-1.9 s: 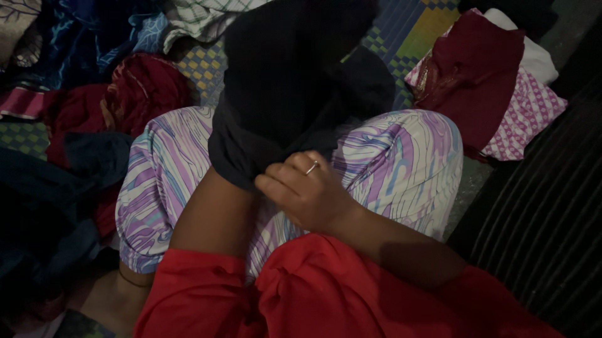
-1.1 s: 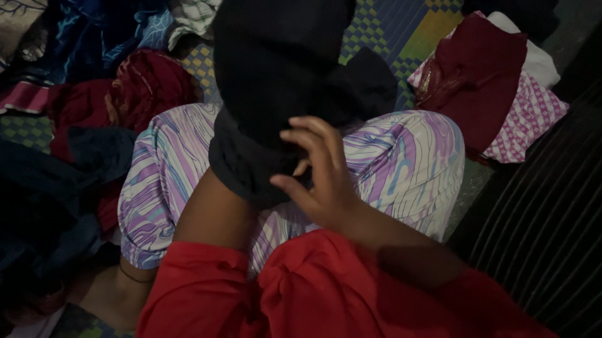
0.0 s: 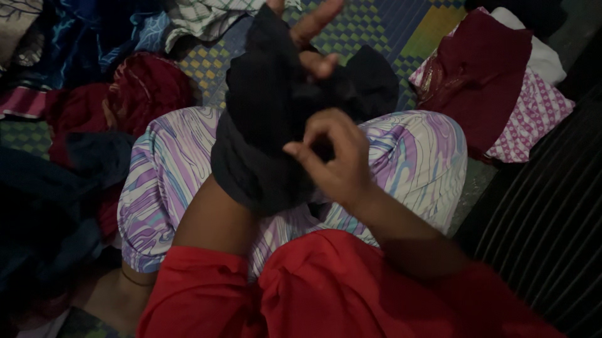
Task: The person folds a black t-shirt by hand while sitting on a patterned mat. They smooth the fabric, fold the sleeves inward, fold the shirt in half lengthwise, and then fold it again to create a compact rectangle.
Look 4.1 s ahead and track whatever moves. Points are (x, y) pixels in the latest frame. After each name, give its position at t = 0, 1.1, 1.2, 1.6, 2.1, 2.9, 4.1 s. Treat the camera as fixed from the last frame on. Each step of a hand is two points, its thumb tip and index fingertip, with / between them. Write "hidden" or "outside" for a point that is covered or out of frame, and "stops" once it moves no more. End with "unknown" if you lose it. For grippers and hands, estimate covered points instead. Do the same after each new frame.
black t-shirt: (282, 113) (312, 93) (322, 87) (338, 84) (327, 79) (321, 69) (335, 80)
left hand: (285, 62)/outside (345, 103)/(348, 99) (339, 109)/(335, 112) (297, 81)/(303, 88) (216, 66)/(225, 67) (185, 34)/outside (261, 72)/(244, 51)
right hand: (284, 150)/(301, 141) (383, 67)/(383, 74) (411, 54)/(407, 61) (450, 53)/(414, 55) (427, 63)/(428, 41) (434, 55)/(429, 32) (402, 83)/(418, 37)

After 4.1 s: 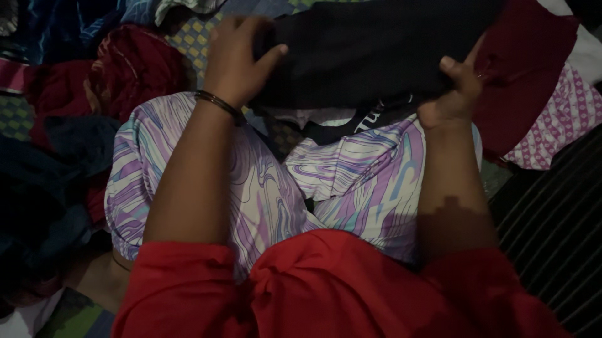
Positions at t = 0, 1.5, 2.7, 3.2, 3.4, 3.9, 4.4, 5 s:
black t-shirt: (362, 61) (355, 63) (352, 60) (358, 67) (349, 64) (353, 64) (354, 65) (347, 68)
left hand: (278, 46)/(260, 19) (274, 19)/outside (260, 36)/(247, 17) (286, 68)/(290, 52) (263, 31)/(262, 20) (236, 5)/outside (354, 68)/(366, 36) (315, 71)/(332, 63)
right hand: (442, 72)/(471, 13) (471, 46)/(451, 37) (466, 49)/(462, 27) (466, 50)/(460, 32) (466, 50)/(461, 28) (451, 69)/(470, 21) (359, 112)/(354, 80) (335, 128)/(314, 107)

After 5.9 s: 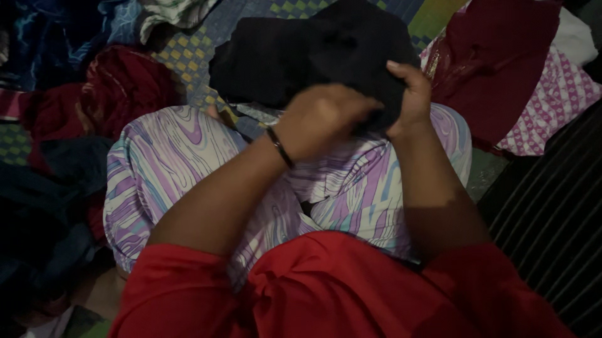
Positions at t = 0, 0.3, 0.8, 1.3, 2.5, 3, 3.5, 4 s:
black t-shirt: (320, 61) (337, 70) (333, 68) (343, 65) (325, 74) (272, 79) (263, 80) (264, 80)
left hand: (356, 118)/(376, 104) (325, 67)/(325, 41) (294, 57)/(297, 37) (329, 69)/(329, 46) (294, 37)/(290, 28) (136, 30)/(134, 20) (130, 28)/(132, 18) (136, 28)/(141, 21)
right hand: (395, 62)/(372, 50) (411, 52)/(376, 38) (375, 81)/(373, 48) (378, 65)/(380, 38) (373, 64)/(365, 46) (333, 93)/(337, 81) (313, 154)/(309, 106) (312, 109)/(318, 75)

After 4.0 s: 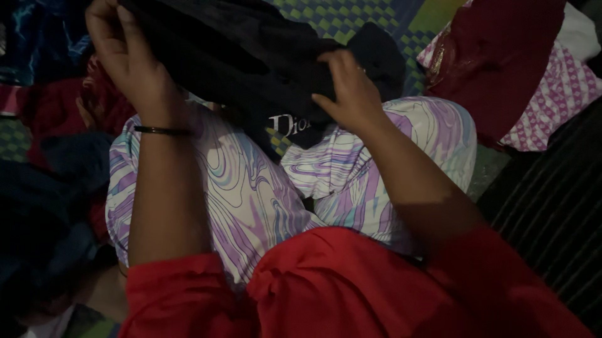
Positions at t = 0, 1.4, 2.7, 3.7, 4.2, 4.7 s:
black t-shirt: (263, 68) (316, 70) (300, 71) stops
left hand: (123, 14)/(128, 5) (202, 31)/(198, 25) (246, 49)/(241, 41) (242, 42)/(236, 36) (239, 39)/(233, 33) (237, 38)/(231, 34)
right hand: (315, 97)/(321, 60) (436, 28)/(442, 27) (349, 59)/(349, 49) (354, 51)/(365, 39) (368, 48)/(366, 33) (357, 47)/(367, 43)

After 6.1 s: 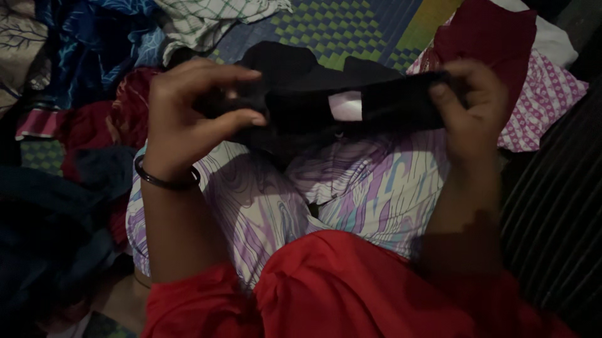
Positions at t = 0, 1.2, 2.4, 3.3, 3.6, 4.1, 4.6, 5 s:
black t-shirt: (325, 105) (334, 45) (366, 53) (398, 54) (402, 59) (402, 30) (410, 3) (372, 21)
left hand: (260, 116)/(248, 83) outside outside outside outside outside outside outside
right hand: (434, 85)/(439, 81) (481, 4)/outside outside outside outside outside outside outside

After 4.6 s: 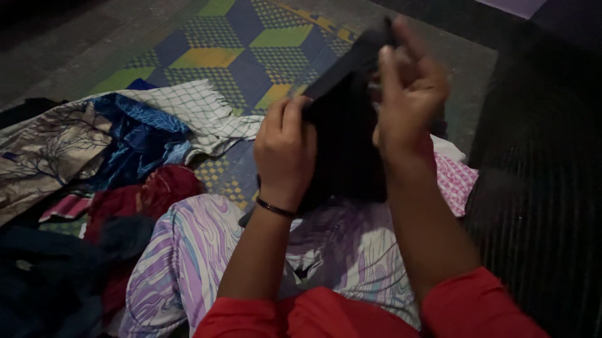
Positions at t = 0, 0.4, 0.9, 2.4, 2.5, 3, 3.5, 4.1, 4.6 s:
black t-shirt: (343, 136) (330, 151) (291, 159) (297, 159) (299, 157) (314, 164) (319, 178) (324, 175) (314, 182)
left hand: (306, 119)/(304, 98) (303, 124)/(300, 113) (327, 171)/(328, 164) (266, 121)/(265, 115) (271, 120)/(271, 113) (279, 141)/(283, 135) (287, 198)/(286, 182) (297, 177)/(297, 170) (278, 155)/(278, 150)
right hand: (383, 53)/(399, 28) (358, 97)/(357, 79) (329, 161)/(327, 156) (320, 137)/(325, 128) (322, 140)/(327, 130) (346, 150)/(348, 135) (350, 164)/(352, 144) (356, 154)/(368, 148) (357, 196)/(349, 181)

